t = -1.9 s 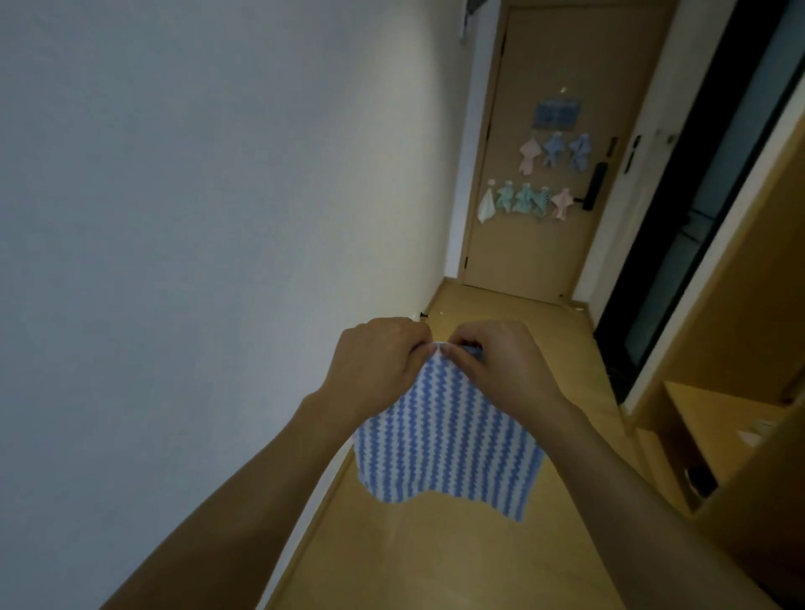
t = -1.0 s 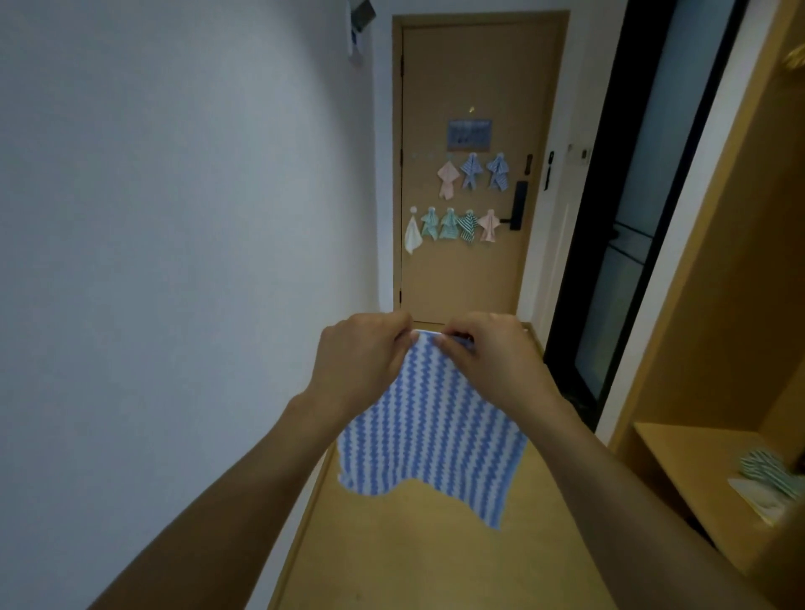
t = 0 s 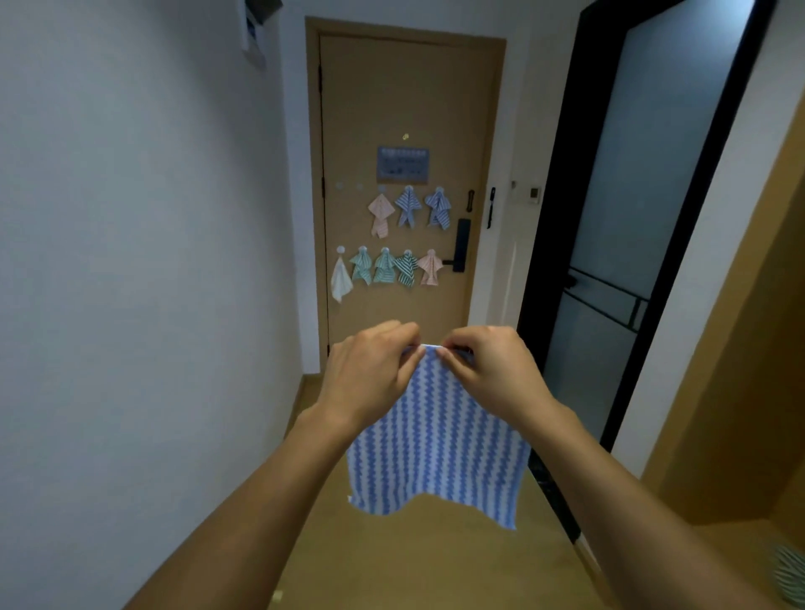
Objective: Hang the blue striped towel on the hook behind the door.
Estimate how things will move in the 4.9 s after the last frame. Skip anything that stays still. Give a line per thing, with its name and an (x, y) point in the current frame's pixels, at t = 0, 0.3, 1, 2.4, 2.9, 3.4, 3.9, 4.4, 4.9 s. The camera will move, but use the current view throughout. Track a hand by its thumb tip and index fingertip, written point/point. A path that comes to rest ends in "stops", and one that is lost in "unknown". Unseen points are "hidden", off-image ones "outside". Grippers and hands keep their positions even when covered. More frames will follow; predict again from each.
blue striped towel: (435, 434) (414, 384) (418, 298) (382, 246) (371, 228) (364, 222) (362, 211) (362, 218) (363, 217)
left hand: (423, 343)/(407, 354) (406, 304)/(394, 312) (416, 245)/(407, 250) (377, 212)/(373, 217) (365, 201)/(363, 205) (359, 195)/(357, 200) (357, 184)/(354, 189) (356, 192)/(356, 195) (355, 201)/(355, 202)
right hand: (437, 346)/(446, 359) (415, 305)/(422, 318) (422, 249)/(424, 255) (384, 214)/(387, 220) (373, 201)/(378, 204) (367, 197)/(368, 200) (366, 185)/(367, 188) (367, 193)/(368, 195) (367, 199)/(368, 204)

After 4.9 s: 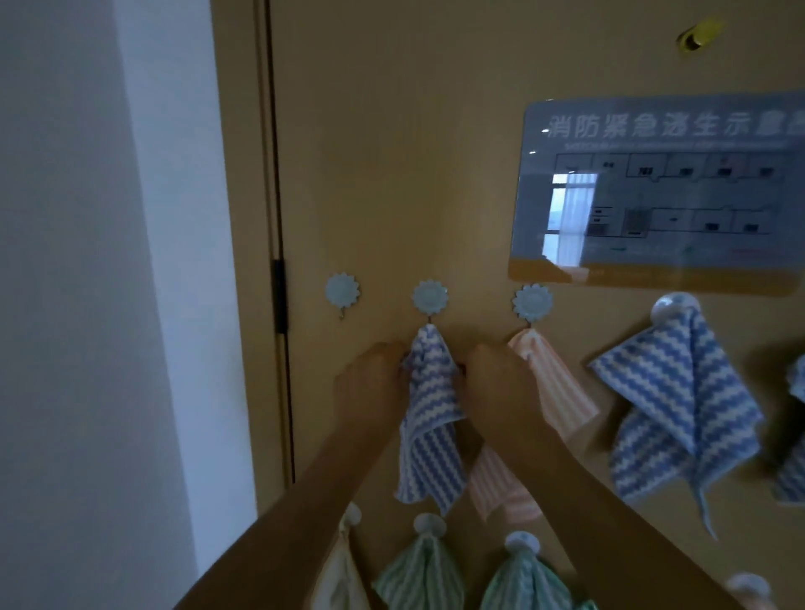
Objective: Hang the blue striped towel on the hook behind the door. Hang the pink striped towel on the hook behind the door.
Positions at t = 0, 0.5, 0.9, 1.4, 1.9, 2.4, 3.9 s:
left hand: (399, 364)/(399, 359) (411, 426)/(393, 389) (369, 582)/(327, 524) unknown
right hand: (458, 360)/(460, 381) (479, 420)/(471, 389) (428, 554)/(411, 490) unknown

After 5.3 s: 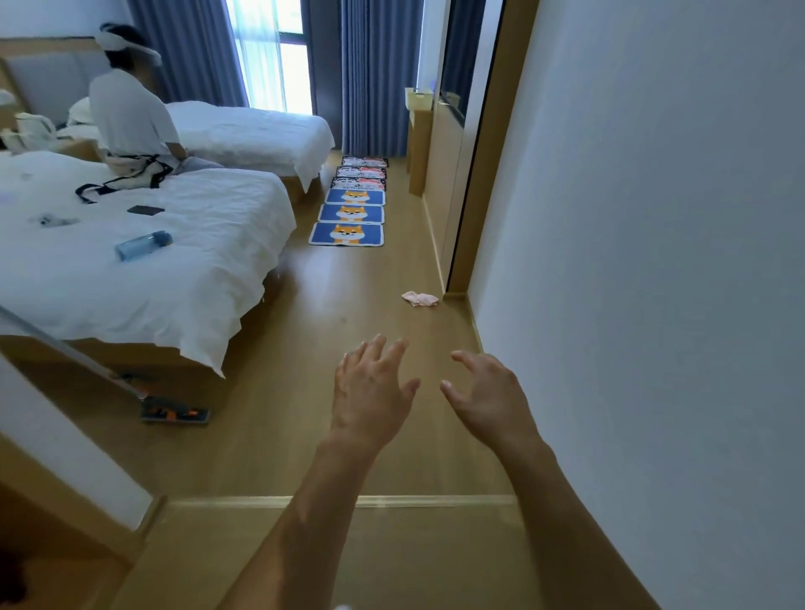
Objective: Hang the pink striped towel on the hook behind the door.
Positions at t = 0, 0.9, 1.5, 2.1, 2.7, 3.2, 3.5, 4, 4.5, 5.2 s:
pink striped towel: (420, 299) (420, 299) (420, 299) (420, 299) (420, 299) (420, 299) (420, 299) (420, 300) (420, 280) (414, 196)
left hand: (419, 375)/(404, 331) (399, 219)/(393, 202) (419, 193)/(414, 182) (408, 177)/(406, 170) (415, 200)/(412, 196) (412, 253)/(408, 253) (411, 282)/(409, 281) (412, 297)/(412, 292) (422, 277)/(417, 277) (417, 187)/(415, 191)
right hand: (438, 378)/(450, 346) (411, 224)/(416, 216) (429, 195)/(432, 191) (427, 182)/(431, 180) (431, 203)/(433, 205) (425, 254)/(427, 256) (424, 283)/(427, 284) (434, 298)/(437, 298) (423, 277)/(420, 275) (416, 184)/(419, 186)

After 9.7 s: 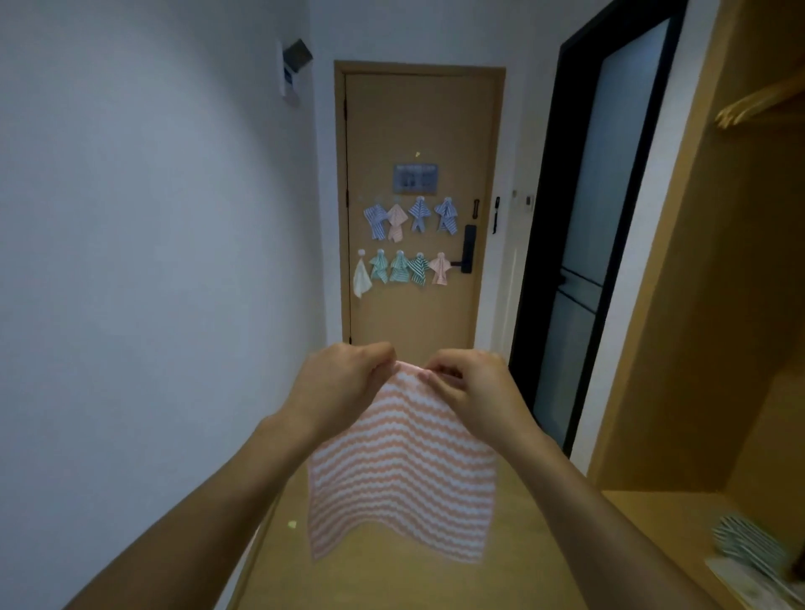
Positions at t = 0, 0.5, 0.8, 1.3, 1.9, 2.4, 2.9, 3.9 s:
pink striped towel: (405, 462) (375, 354) (358, 312) (366, 284) (370, 258) (362, 236) (361, 227) (361, 218)
left hand: (394, 356)/(383, 368) (373, 298)/(368, 306) (363, 272)/(359, 278) (368, 254)/(366, 258) (367, 234)/(365, 238) (359, 217)/(356, 223) (356, 209)/(354, 213) (357, 203)/(356, 206)
right hand: (420, 371)/(419, 379) (385, 302)/(388, 309) (373, 277)/(376, 281) (377, 256)/(380, 260) (373, 236)/(373, 240) (366, 220)/(368, 222) (365, 210)/(368, 214) (364, 205)/(365, 208)

